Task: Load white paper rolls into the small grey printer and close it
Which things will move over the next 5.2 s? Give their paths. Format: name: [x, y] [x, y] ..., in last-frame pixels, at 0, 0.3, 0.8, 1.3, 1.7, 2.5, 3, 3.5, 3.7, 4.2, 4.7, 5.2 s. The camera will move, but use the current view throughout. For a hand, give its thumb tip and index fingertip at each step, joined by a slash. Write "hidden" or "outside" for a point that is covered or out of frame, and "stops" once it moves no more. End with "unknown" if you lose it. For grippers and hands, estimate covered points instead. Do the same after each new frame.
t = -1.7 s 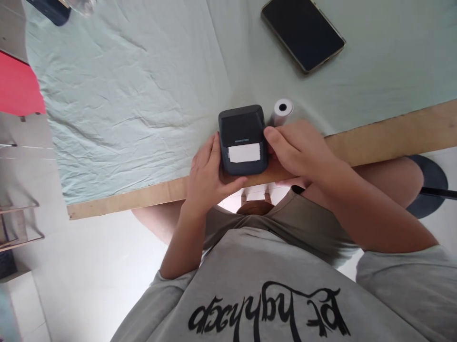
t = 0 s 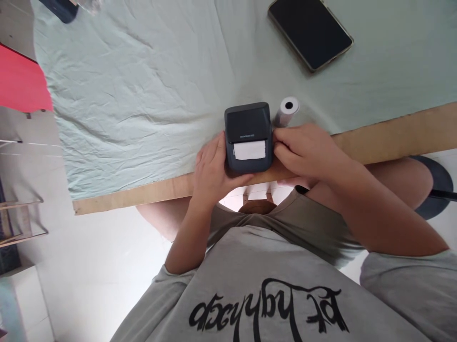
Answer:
small grey printer with hinged lid: [248, 139] [249, 140] [248, 140] [247, 141] [246, 136] [245, 134] [246, 132] [247, 129] stops
white paper roll with wide black core: hidden hidden hidden [247, 139] [247, 139] [242, 139] [245, 135] [425, 30] [371, 61] [318, 86] [318, 106] [318, 106]
left hand: [257, 177]/[230, 131] [258, 177]/[231, 136] [236, 163]/[225, 133] [238, 161]/[226, 134] [238, 162]/[225, 134] [237, 162]/[225, 135] [224, 162]/[227, 134] stops
right hand: [275, 145]/[277, 154] [274, 147]/[276, 155] [271, 139]/[268, 134] [260, 120]/[254, 120] [259, 114]/[242, 117] [243, 154]/[239, 129] [254, 124]/[242, 122] [423, 11]/[324, 21] [343, 67]/[345, 60] [310, 99]/[317, 61] [303, 108]/[301, 86] [283, 119]/[278, 99]

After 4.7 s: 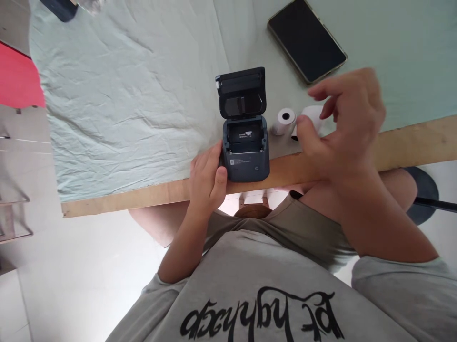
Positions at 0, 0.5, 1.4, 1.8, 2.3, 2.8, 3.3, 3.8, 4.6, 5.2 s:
small grey printer with hinged lid: [245, 136] [245, 135] [245, 136] [244, 138] [244, 140] [245, 140] [243, 136] [245, 138] [246, 147] [247, 147]
white paper roll with narrow core: [283, 121] [286, 118] [297, 110] [247, 123] [242, 124] [242, 136] [239, 145] [246, 148] hidden hidden
left hand: [222, 168]/[224, 140] [223, 169]/[224, 140] [223, 168]/[225, 140] [224, 168]/[225, 140] [225, 167]/[225, 139] [223, 131]/[220, 110] [239, 147]/[227, 110] [246, 153]/[226, 110] [238, 147]/[230, 114] [236, 141]/[232, 116]
right hand: [300, 120]/[299, 98] [281, 128]/[277, 109] [281, 119]/[291, 98] [246, 127]/[235, 119] [243, 128]/[241, 129] [245, 133]/[245, 141] [239, 160]/[248, 169] [267, 114]/[271, 55] [253, 129]/[248, 120] [248, 143]/[237, 123]

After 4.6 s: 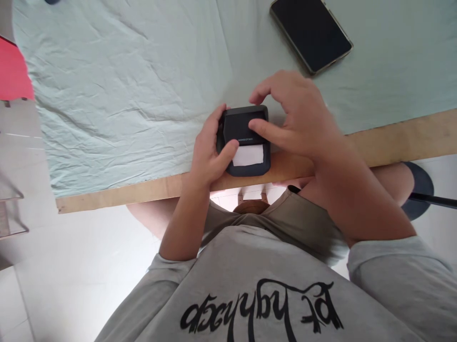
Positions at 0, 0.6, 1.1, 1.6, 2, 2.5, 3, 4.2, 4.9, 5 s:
small grey printer with hinged lid: [246, 141] [247, 140] [247, 142] [246, 142] [247, 142] [246, 141] [246, 141] [246, 132] stops
white paper roll with narrow core: hidden hidden hidden hidden hidden hidden [245, 142] [288, 77] [315, 78] [301, 92]
left hand: [238, 140]/[230, 106] [237, 133]/[232, 108] [257, 184]/[226, 131] [256, 182]/[224, 131] [256, 181]/[228, 132] [256, 181]/[226, 133] [239, 163]/[226, 132] [212, 171]/[224, 135] [219, 167]/[226, 132] [219, 167]/[226, 132]
right hand: [254, 121]/[249, 112] [249, 136]/[237, 115] [250, 135]/[241, 117] [242, 117]/[246, 104] [239, 118]/[250, 109] [244, 135]/[247, 113] [251, 123]/[248, 106] [313, 75]/[299, 31] [294, 103]/[298, 67] [293, 104]/[295, 66]

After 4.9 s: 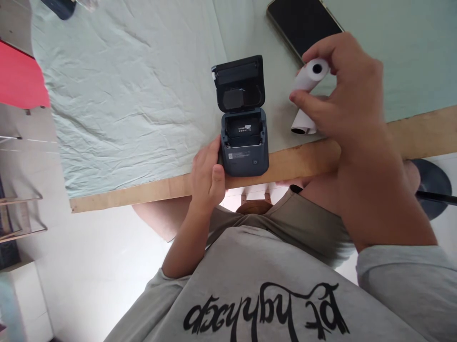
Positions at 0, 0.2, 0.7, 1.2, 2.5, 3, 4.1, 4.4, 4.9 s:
small grey printer with hinged lid: [243, 129] [243, 130] [243, 129] [244, 129] [243, 130] [244, 132] [243, 130] [243, 129] [242, 139]
white paper roll with wide black core: [305, 123] [305, 123] [305, 126] hidden hidden [244, 123] [238, 140] [242, 141] hidden
white paper roll with narrow core: [311, 77] [297, 92] stops
left hand: [216, 168]/[224, 133] [217, 168]/[225, 134] [217, 169]/[224, 135] [218, 168]/[224, 135] [219, 167]/[223, 135] [233, 164]/[224, 136] [234, 153]/[222, 125] [241, 157]/[225, 126] [242, 160]/[214, 120]
right hand: [292, 103]/[294, 67] [291, 104]/[291, 66] [320, 119]/[293, 121] unknown

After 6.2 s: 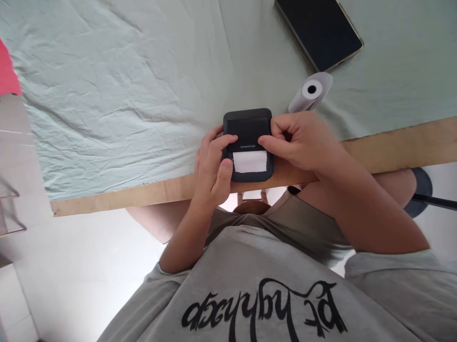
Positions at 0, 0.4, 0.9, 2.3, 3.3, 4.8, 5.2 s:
small grey printer with hinged lid: [248, 145] [248, 146] [250, 146] [250, 144] [249, 144] [246, 133] [248, 133]
left hand: [228, 161]/[238, 138] [231, 160]/[237, 140] [235, 160]/[236, 138] [257, 186]/[231, 136] [241, 166]/[226, 134] [219, 169]/[229, 137] [219, 168]/[228, 137]
right hand: [257, 141]/[290, 144] [255, 141]/[289, 143] [255, 137]/[283, 144] [261, 129]/[283, 145] [258, 145]/[281, 145] unknown

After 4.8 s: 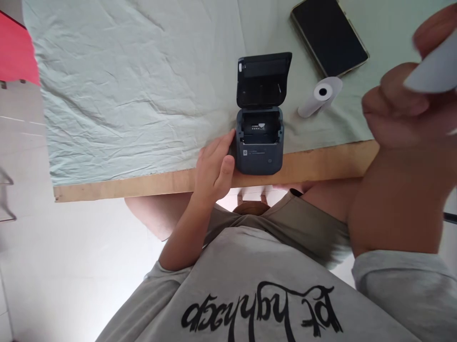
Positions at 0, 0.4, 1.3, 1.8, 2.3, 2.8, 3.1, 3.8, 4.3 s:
white paper roll with wide black core: hidden [393, 83] [376, 96] stops
white paper roll with narrow core: [319, 97] [319, 97] [319, 97] [318, 101] [304, 118] [295, 113] [297, 111] [262, 126] [260, 139]
left hand: [233, 157]/[240, 131] [232, 157]/[239, 131] [235, 154]/[239, 131] [236, 154]/[239, 132] [236, 153]/[240, 131] [237, 153]/[240, 131] [237, 153]/[239, 131] [237, 154]/[239, 131] [248, 153]/[239, 132]

